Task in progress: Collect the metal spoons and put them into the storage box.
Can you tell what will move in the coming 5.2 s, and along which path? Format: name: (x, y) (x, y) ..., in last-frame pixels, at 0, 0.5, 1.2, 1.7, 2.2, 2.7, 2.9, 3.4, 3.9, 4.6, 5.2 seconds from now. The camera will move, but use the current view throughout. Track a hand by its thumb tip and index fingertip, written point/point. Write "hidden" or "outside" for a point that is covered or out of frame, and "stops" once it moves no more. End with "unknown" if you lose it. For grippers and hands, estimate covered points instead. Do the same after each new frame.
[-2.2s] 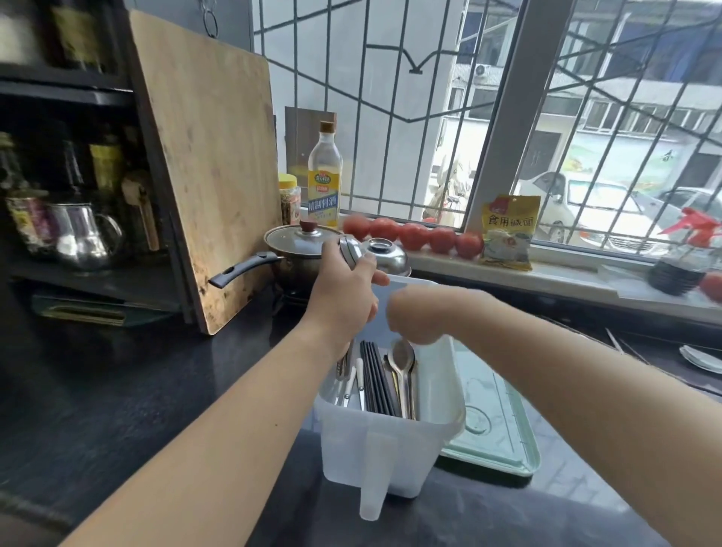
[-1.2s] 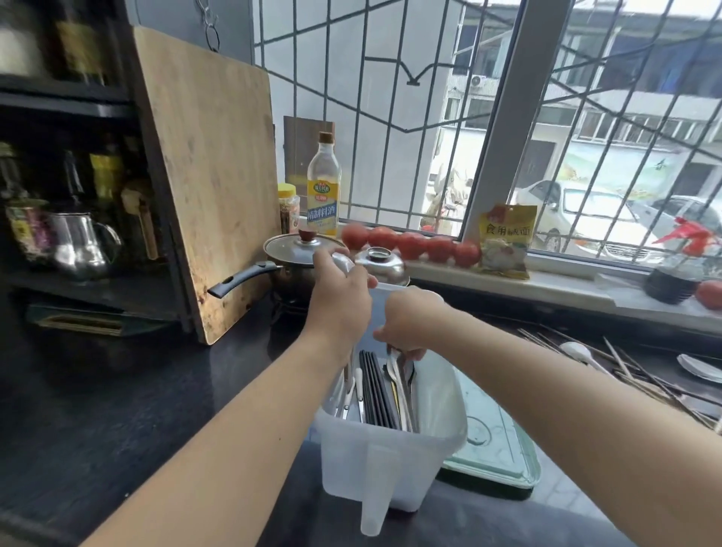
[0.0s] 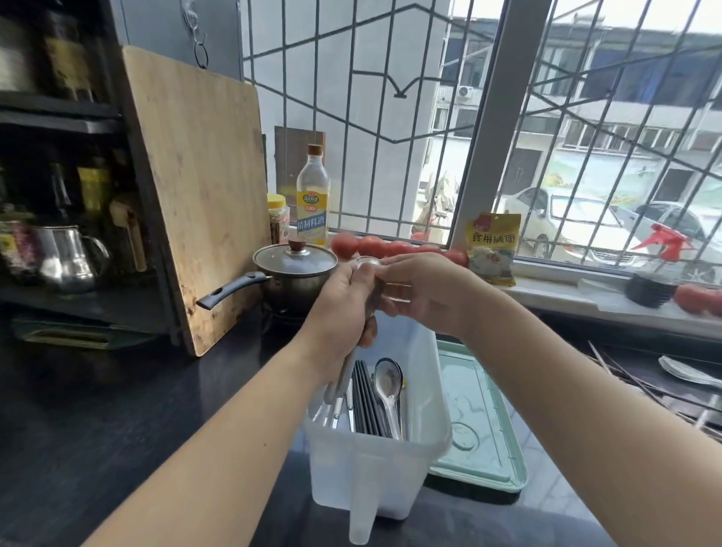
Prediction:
bunch of metal spoons: (361, 275) (329, 276) (329, 278) (340, 278) (359, 272) (324, 280) (331, 279) (338, 280) (339, 280) (343, 280) (351, 282)
metal spoon: (368, 291) (386, 325) (390, 411) (383, 385) (383, 385) hidden hidden hidden hidden hidden hidden
metal spoon: hidden hidden hidden hidden (363, 283) (371, 349) (381, 378) (384, 393) (393, 392) (391, 401) (397, 393)
left hand: (367, 259)/(382, 278) (339, 279)/(341, 256) (338, 289)/(338, 262) (348, 287)/(351, 262) (376, 262)/(383, 279) (336, 274)/(337, 265) (340, 276)/(342, 266) (349, 277)/(349, 267) (349, 279)/(351, 268) (352, 278)/(353, 268) (359, 286)/(365, 274)
right hand: (373, 272)/(363, 273) (383, 280)/(388, 296) (387, 385)/(396, 394) (396, 318)/(398, 329) (372, 259)/(367, 271) (366, 305)/(383, 324) (393, 348)/(393, 352) (382, 362)/(389, 359) (391, 349)/(381, 345) (388, 366)/(394, 360) (392, 276)/(386, 284)

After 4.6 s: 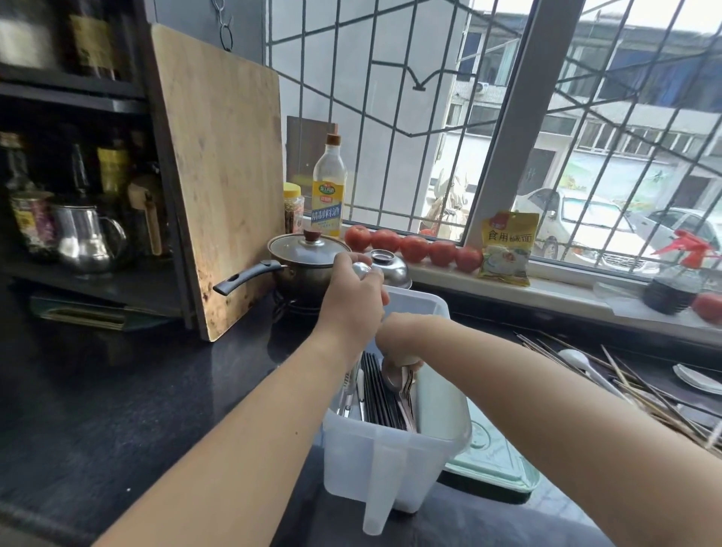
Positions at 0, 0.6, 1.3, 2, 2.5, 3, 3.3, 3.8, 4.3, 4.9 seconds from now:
bunch of metal spoons: (362, 272) (370, 274) (387, 280) (360, 270) (382, 266) (359, 269) (355, 269) (373, 271) stops
metal spoon: hidden hidden (423, 261) (411, 388) (415, 389) (415, 389) hidden hidden hidden hidden
metal spoon: hidden hidden hidden hidden (396, 284) (437, 247) (411, 381) (411, 388) (411, 388) hidden
metal spoon: hidden hidden hidden hidden hidden hidden hidden (383, 274) (429, 266) (409, 386)
left hand: (372, 270)/(372, 260) (378, 278)/(385, 266) (397, 261)/(410, 283) (368, 265)/(367, 261) (381, 253)/(394, 279) (363, 275)/(365, 272) (361, 270)/(363, 269) (386, 262)/(386, 275) (376, 264)/(386, 269) (370, 280)/(376, 278)
right hand: (400, 360)/(407, 355) (410, 270)/(404, 277) (439, 232)/(432, 239) (410, 339)/(402, 337) (386, 264)/(383, 281) (465, 193)/(476, 182) (388, 326)/(412, 337) (392, 260)/(392, 287) (456, 222)/(453, 226) (418, 324)/(415, 330)

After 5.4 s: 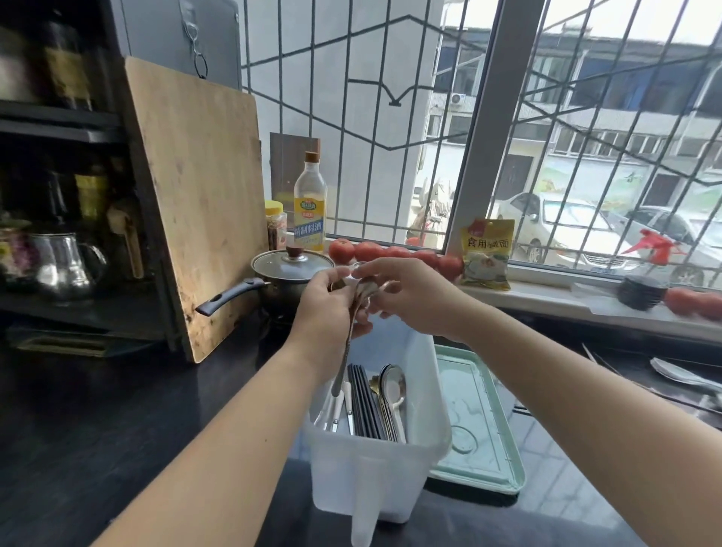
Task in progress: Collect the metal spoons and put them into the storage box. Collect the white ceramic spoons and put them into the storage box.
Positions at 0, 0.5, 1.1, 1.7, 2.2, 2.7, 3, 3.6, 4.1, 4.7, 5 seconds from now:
bunch of metal spoons: (355, 310) (391, 400) (398, 411) hidden hidden hidden hidden hidden hidden hidden hidden
white ceramic spoon: hidden hidden hidden outside outside outside outside (615, 434) (618, 439) (616, 437) (614, 428)
white ceramic spoon: hidden hidden hidden outside outside outside outside outside outside (713, 387) (623, 436)
left hand: (350, 286)/(357, 270) (364, 295)/(366, 275) (361, 305)/(388, 296) (632, 443)/(657, 445) (645, 480)/(628, 466) (629, 475)/(624, 462) (626, 471)/(630, 453) (594, 419)/(614, 428) (610, 445)/(611, 425) (606, 431)/(613, 417) (609, 426)/(624, 413)
right hand: (374, 299)/(352, 279) (407, 359)/(403, 361) (403, 374)/(382, 386) (655, 452)/(619, 438) outside outside outside outside/(719, 443) outside (718, 381)/(702, 389) (618, 417)/(606, 420)

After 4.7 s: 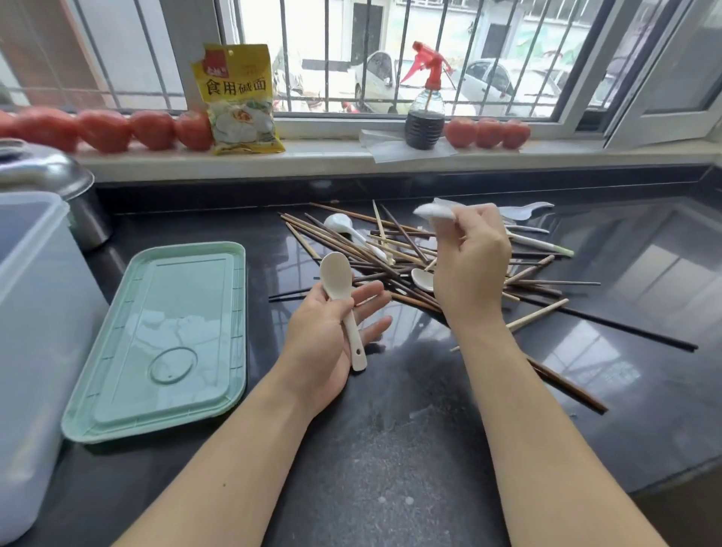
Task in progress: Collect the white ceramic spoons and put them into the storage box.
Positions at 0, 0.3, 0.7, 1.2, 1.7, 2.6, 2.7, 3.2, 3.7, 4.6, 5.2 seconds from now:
white ceramic spoon: (344, 302) (339, 293) (333, 279) (335, 309) (338, 306) (319, 288) (317, 288) (346, 290) (364, 274) (356, 274) (367, 278)
white ceramic spoon: (439, 214) (360, 296) (338, 278) (334, 305) (338, 303) hidden hidden hidden hidden hidden hidden
white ceramic spoon: (428, 281) (428, 281) (428, 281) (437, 282) (427, 281) (322, 282) (318, 280) (341, 287) (356, 277) hidden hidden
white ceramic spoon: (456, 209) (456, 209) (456, 209) (456, 209) (456, 209) (456, 209) (456, 209) (455, 208) (455, 207) (352, 271) (362, 275)
left hand: (349, 295)/(359, 276) (347, 290)/(367, 269) (342, 282)/(368, 277) (333, 275)/(351, 280) (347, 303)/(349, 281) (318, 277)/(350, 279) (321, 277)/(343, 278) (346, 279)/(345, 269) (369, 270)/(361, 257) (331, 246)/(371, 244) (354, 254)/(370, 246)
right hand: (441, 206)/(435, 220) (354, 277)/(346, 284) (353, 276)/(345, 280) (465, 288)/(446, 276) (455, 285)/(435, 274) (334, 294)/(328, 296) (326, 298)/(322, 298) (447, 222)/(435, 220) (482, 213)/(478, 211) (394, 247)/(383, 244) (390, 243)/(387, 254)

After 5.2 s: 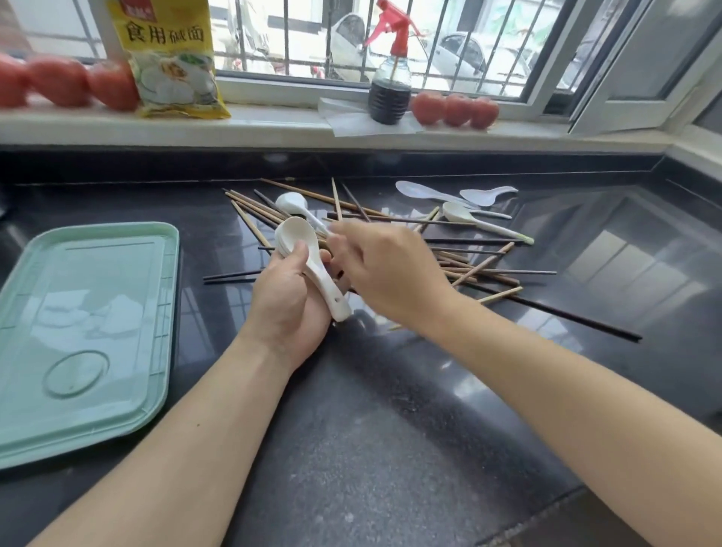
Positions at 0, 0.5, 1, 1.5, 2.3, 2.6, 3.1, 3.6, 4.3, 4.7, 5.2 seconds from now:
white ceramic spoon: (314, 263) (327, 268) (325, 267) hidden hidden hidden hidden hidden hidden hidden hidden
white ceramic spoon: (463, 214) (485, 193) (473, 196) (322, 261) hidden hidden hidden hidden outside stops
left hand: (302, 241)/(320, 232) (341, 255)/(342, 240) (339, 255)/(338, 240) (321, 233)/(337, 235) unknown
right hand: (339, 231)/(337, 242) (489, 217)/(501, 206) (487, 215)/(487, 213) (334, 266)/(332, 271) unknown

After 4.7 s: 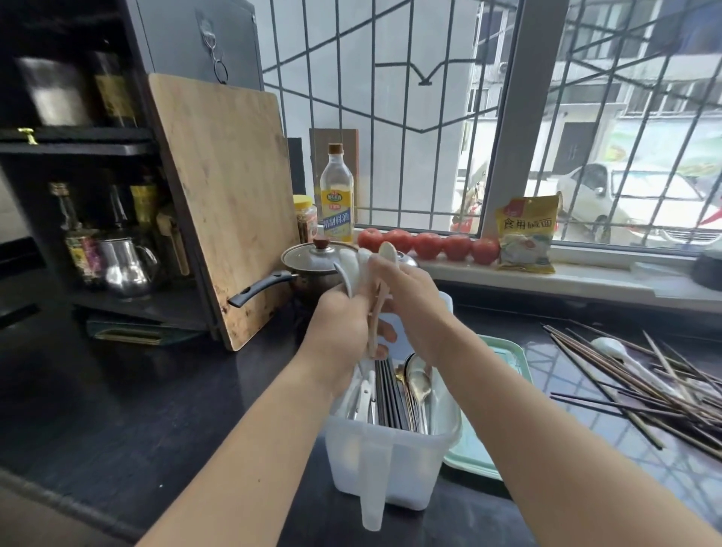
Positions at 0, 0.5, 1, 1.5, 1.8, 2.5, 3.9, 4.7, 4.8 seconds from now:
white ceramic spoon: (350, 274) (305, 272) (307, 274) (309, 273) (305, 273) (299, 273) (299, 271) (339, 280) (339, 280)
white ceramic spoon: (380, 288) (383, 323) (374, 340) (376, 345) (374, 368) (360, 401) hidden hidden hidden
white ceramic spoon: hidden (318, 258) (321, 259) (323, 260) (316, 261) (304, 262) (350, 392) (360, 401) (360, 401)
white ceramic spoon: hidden hidden hidden hidden hidden hidden (300, 264) (367, 273) (372, 277)
left hand: (374, 268)/(397, 289) (319, 268)/(340, 273) (323, 275)/(343, 282) (327, 275)/(346, 289) (324, 275)/(344, 286) (319, 275)/(337, 282) (317, 274)/(337, 282) (358, 249)/(389, 296) (364, 255)/(393, 303)
right hand: (371, 260)/(359, 281) (411, 280)/(397, 267) (402, 309)/(396, 313) (401, 347)/(396, 329) (412, 343)/(400, 349) (360, 412)/(357, 407) (365, 398)/(377, 389) (374, 250)/(361, 269) (373, 259)/(365, 275)

